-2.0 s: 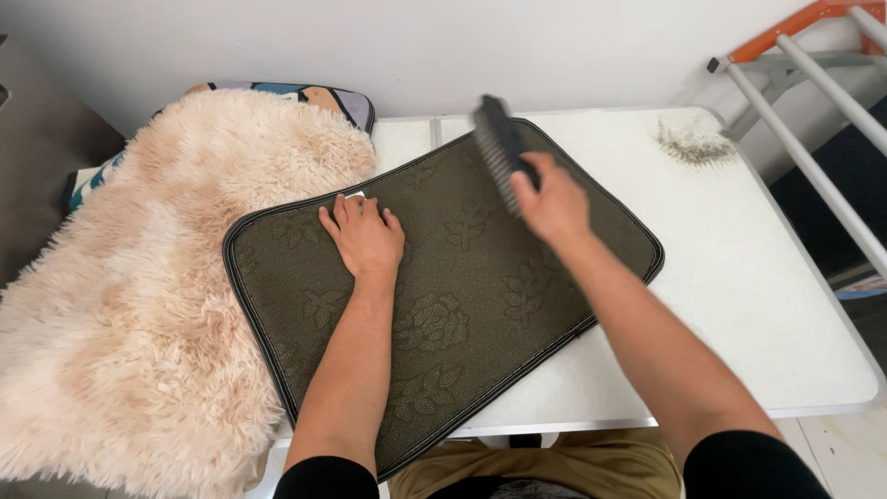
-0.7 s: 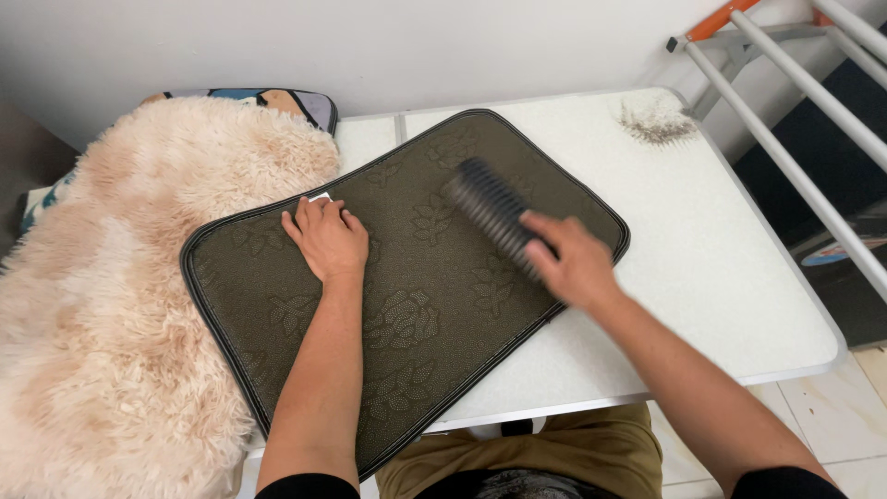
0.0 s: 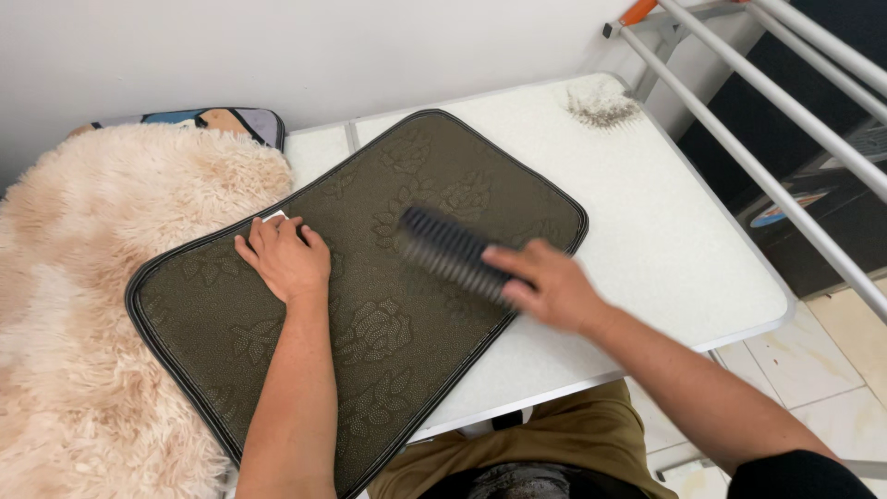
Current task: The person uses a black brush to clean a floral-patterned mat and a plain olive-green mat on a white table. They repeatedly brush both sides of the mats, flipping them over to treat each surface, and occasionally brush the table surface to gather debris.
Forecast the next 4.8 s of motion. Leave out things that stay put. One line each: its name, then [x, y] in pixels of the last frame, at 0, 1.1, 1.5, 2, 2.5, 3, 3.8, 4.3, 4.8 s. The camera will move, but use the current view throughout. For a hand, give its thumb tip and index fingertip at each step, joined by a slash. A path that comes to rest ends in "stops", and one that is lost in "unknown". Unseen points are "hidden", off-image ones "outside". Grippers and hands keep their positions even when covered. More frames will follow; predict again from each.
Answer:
black scrub brush: [462, 256] [565, 183] [521, 180] [503, 157] [544, 173] [520, 144] [470, 256] [484, 237] [522, 197]
right hand: [505, 287]/[489, 256] [581, 207]/[581, 190] [538, 190]/[541, 177] [514, 168]/[521, 157] [565, 184]/[567, 174] [529, 165]/[538, 150] [519, 274]/[505, 251] [527, 260]/[515, 240] [542, 217]/[543, 194]

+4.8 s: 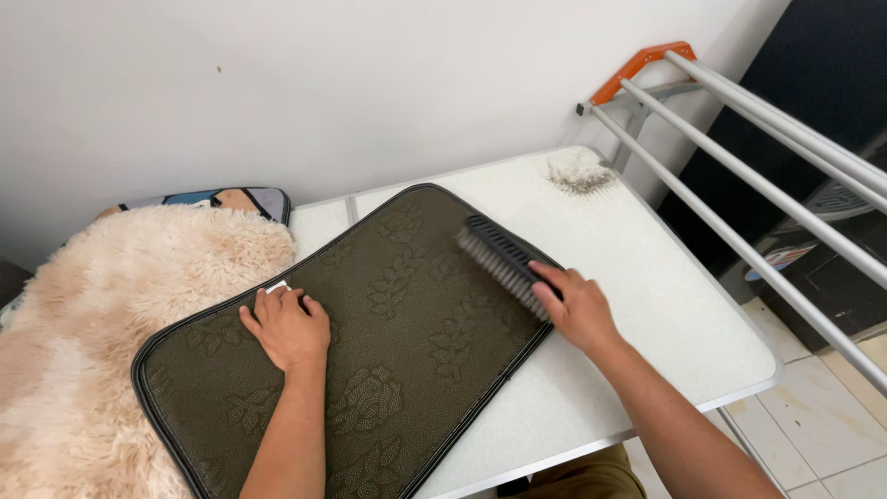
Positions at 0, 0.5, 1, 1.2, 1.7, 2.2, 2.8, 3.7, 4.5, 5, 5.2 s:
black scrub brush: [509, 265] [518, 249] [524, 246] [521, 267] [574, 277] [600, 269] [608, 293] [593, 275] [593, 275] [580, 268] [572, 264]
floral mat with olive-green backing: [359, 351] [359, 353] [356, 349] [351, 349] [349, 344] [345, 332] [367, 371] [274, 332] [437, 363] [431, 351] [431, 351]
left hand: [305, 300]/[297, 295] [306, 297]/[298, 292] [303, 298]/[295, 294] [303, 298]/[295, 293] [302, 301]/[295, 299] [298, 297]/[289, 295] [490, 413]/[471, 367] outside [327, 339]/[298, 314] [419, 321]/[385, 293] [412, 320]/[384, 293]
right hand: [529, 282]/[529, 260] [533, 267]/[536, 251] [542, 266]/[544, 252] [555, 287]/[548, 268] [617, 294]/[611, 275] [639, 306]/[641, 281] [629, 339]/[644, 308] [506, 269]/[505, 225] [563, 276]/[577, 257] [567, 287]/[572, 259] [562, 291]/[567, 261]

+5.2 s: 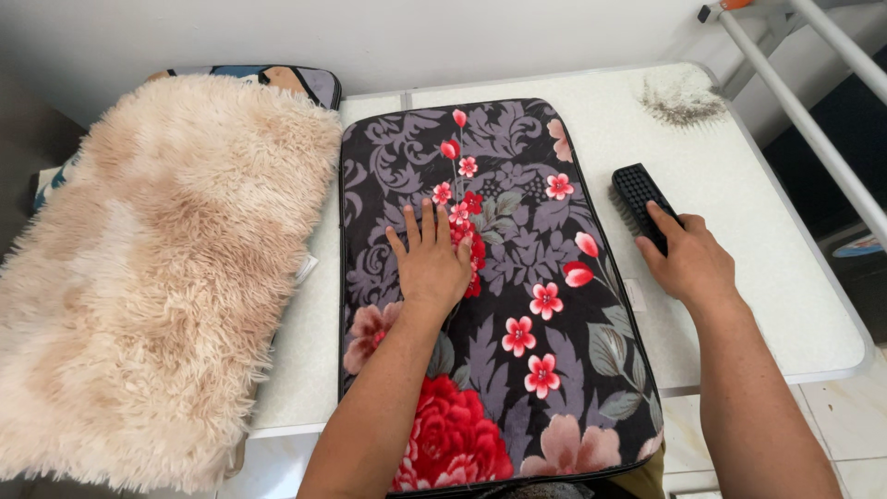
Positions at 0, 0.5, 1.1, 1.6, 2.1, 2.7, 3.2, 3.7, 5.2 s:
black scrub brush: [651, 212] [528, 225] [483, 216] [495, 190] [578, 126] [572, 141] [597, 173] [641, 180] [633, 300]
right hand: [640, 241]/[654, 207] [535, 261]/[539, 220] [497, 250]/[497, 210] [506, 215]/[510, 181] [578, 140]/[602, 119] [576, 142]/[591, 133] [613, 177]/[618, 165] [652, 195]/[666, 183] [661, 307]/[656, 293]

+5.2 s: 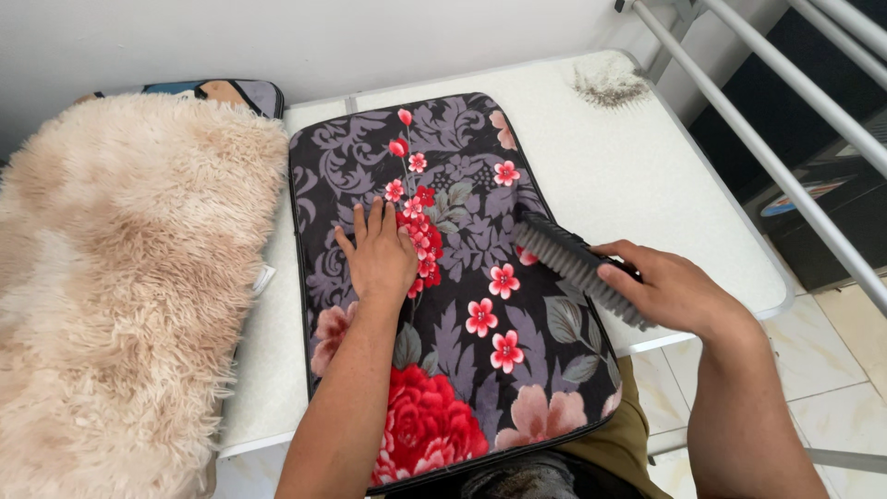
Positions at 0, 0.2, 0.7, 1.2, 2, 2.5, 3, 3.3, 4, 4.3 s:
black scrub brush: [582, 268] [522, 277] [504, 292] [553, 225] [527, 241] [563, 222] [580, 215] [506, 376] [552, 263] [498, 295]
left hand: [401, 233]/[387, 206] [401, 232]/[387, 205] [402, 229]/[385, 202] [402, 227]/[384, 201] [388, 204]/[369, 181] [391, 201]/[372, 176] [390, 202]/[371, 178] [392, 203]/[373, 181] stops
right hand: [599, 268]/[596, 256] [546, 306]/[543, 272] [540, 321]/[525, 287] [579, 228]/[577, 209] [553, 259]/[545, 229] [581, 246]/[580, 219] [596, 255]/[595, 227] [558, 387]/[532, 353] [580, 289]/[579, 254] [538, 310]/[524, 275]

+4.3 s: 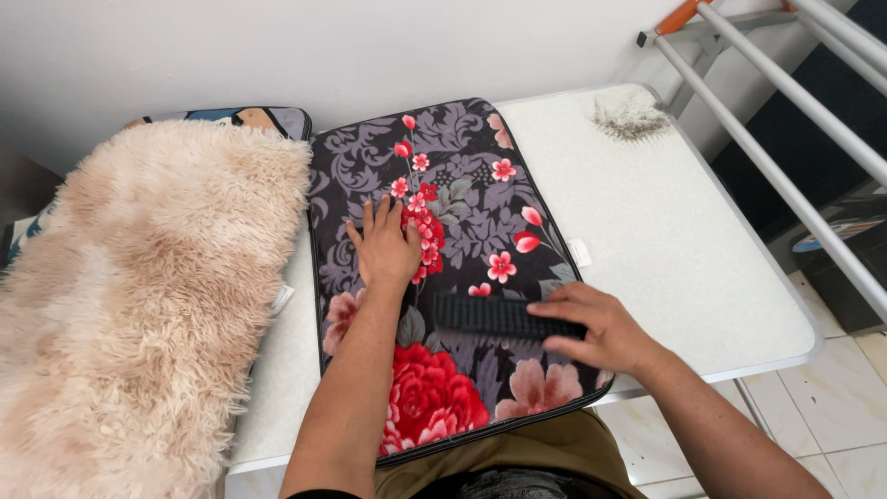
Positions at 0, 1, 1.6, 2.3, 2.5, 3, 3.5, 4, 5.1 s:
black scrub brush: [507, 320] [421, 264] [468, 197] [507, 243] [451, 361] [455, 406] [518, 377] [559, 229] [505, 208]
left hand: [412, 226]/[397, 205] [338, 232]/[340, 211] [364, 236]/[361, 216] [367, 233]/[363, 213] [363, 233]/[358, 213] [364, 234]/[360, 214] [372, 234]/[369, 214] [394, 242]/[386, 221] [396, 241]/[389, 223]
right hand: [546, 339]/[534, 303] [457, 287]/[451, 256] [478, 230]/[481, 202] [525, 276]/[525, 242] [485, 405]/[461, 360] [504, 433]/[479, 392] [563, 412]/[544, 368] [584, 257]/[580, 227] [529, 219]/[530, 202]

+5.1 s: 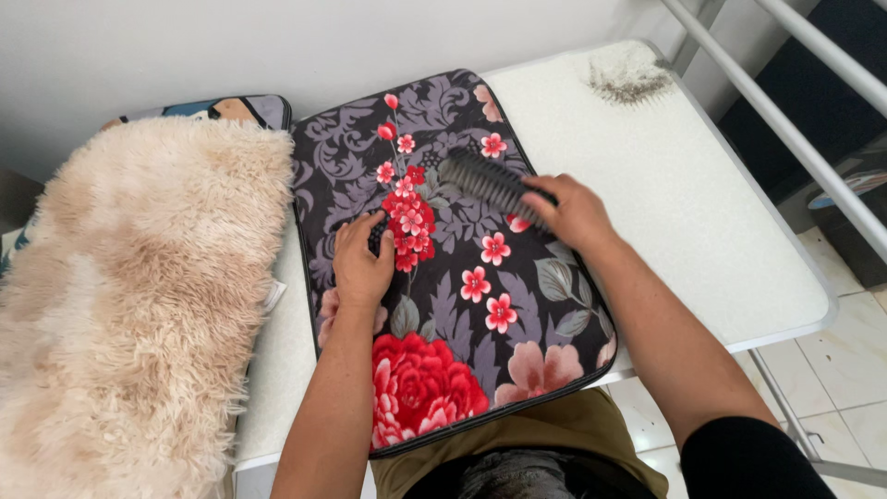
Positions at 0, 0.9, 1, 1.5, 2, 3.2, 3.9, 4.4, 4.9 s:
black scrub brush: [499, 187] [550, 103] [585, 95] [556, 140] [501, 195] [380, 193] [374, 284] [472, 168] [427, 255]
floral mat with olive-green backing: [437, 247] [437, 247] [437, 247] [437, 247] [437, 247] [437, 247] [437, 247] [437, 247] [466, 308]
left hand: [388, 233]/[379, 214] [388, 232]/[385, 218] [387, 233]/[385, 220] [396, 236]/[388, 220] [555, 421]/[559, 336] [522, 444]/[555, 380] [526, 442]/[559, 377] [527, 453]/[559, 389] [347, 498]/[382, 485]
right hand: [525, 197]/[525, 178] [559, 119]/[574, 112] [583, 114]/[601, 105] [566, 168]/[578, 146] [528, 218]/[532, 184] [392, 219]/[394, 188] [412, 280]/[396, 256] [489, 184]/[497, 161] [460, 267]/[456, 240]

